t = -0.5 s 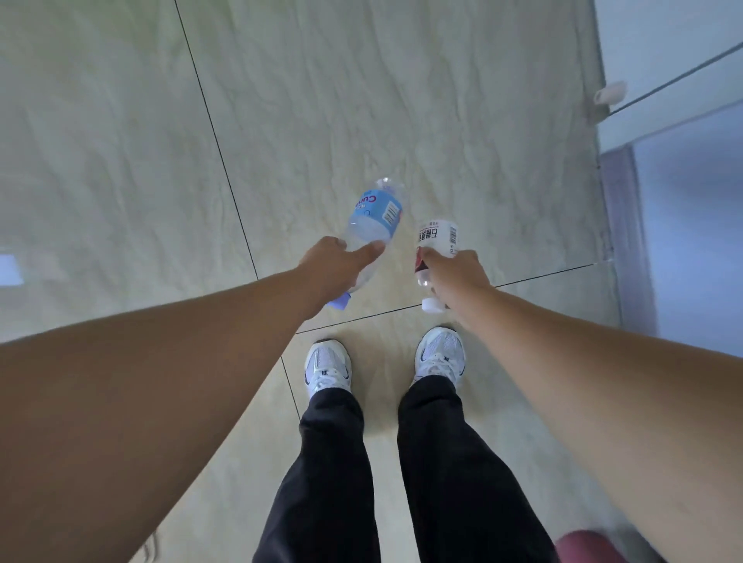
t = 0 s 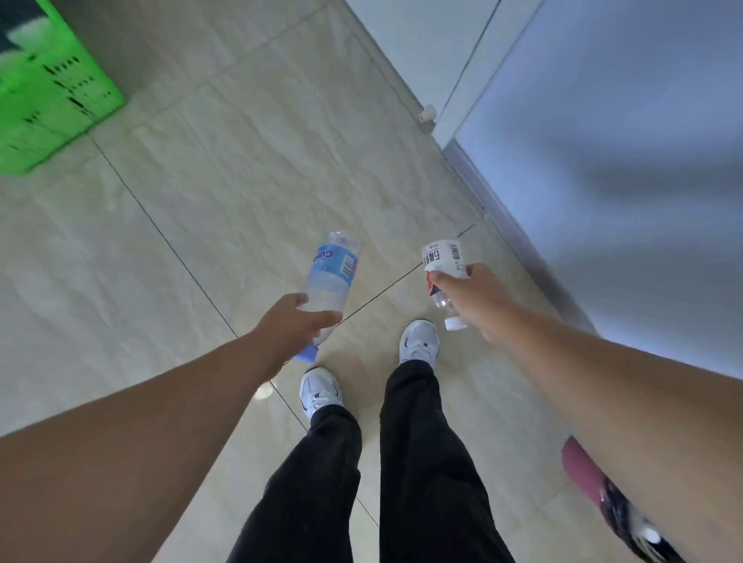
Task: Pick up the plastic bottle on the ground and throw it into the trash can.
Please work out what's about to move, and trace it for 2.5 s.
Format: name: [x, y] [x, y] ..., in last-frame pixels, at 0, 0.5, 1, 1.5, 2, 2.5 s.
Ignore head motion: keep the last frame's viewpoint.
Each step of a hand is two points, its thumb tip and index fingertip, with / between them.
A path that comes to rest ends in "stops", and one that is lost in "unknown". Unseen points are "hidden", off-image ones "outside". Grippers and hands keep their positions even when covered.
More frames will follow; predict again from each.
clear plastic bottle with light blue label: [330, 287] [538, 370] [721, 530] [693, 508] [735, 528] [735, 528]
plastic bottle with white and red label: [446, 276] [624, 419] outside outside [694, 554] [694, 554]
left hand: [342, 313]/[309, 295] [575, 420]/[522, 374] outside [735, 548]/[685, 499] [695, 526]/[677, 475] [690, 539]/[676, 490]
right hand: [433, 274]/[443, 277] [645, 424]/[641, 433] outside outside outside outside

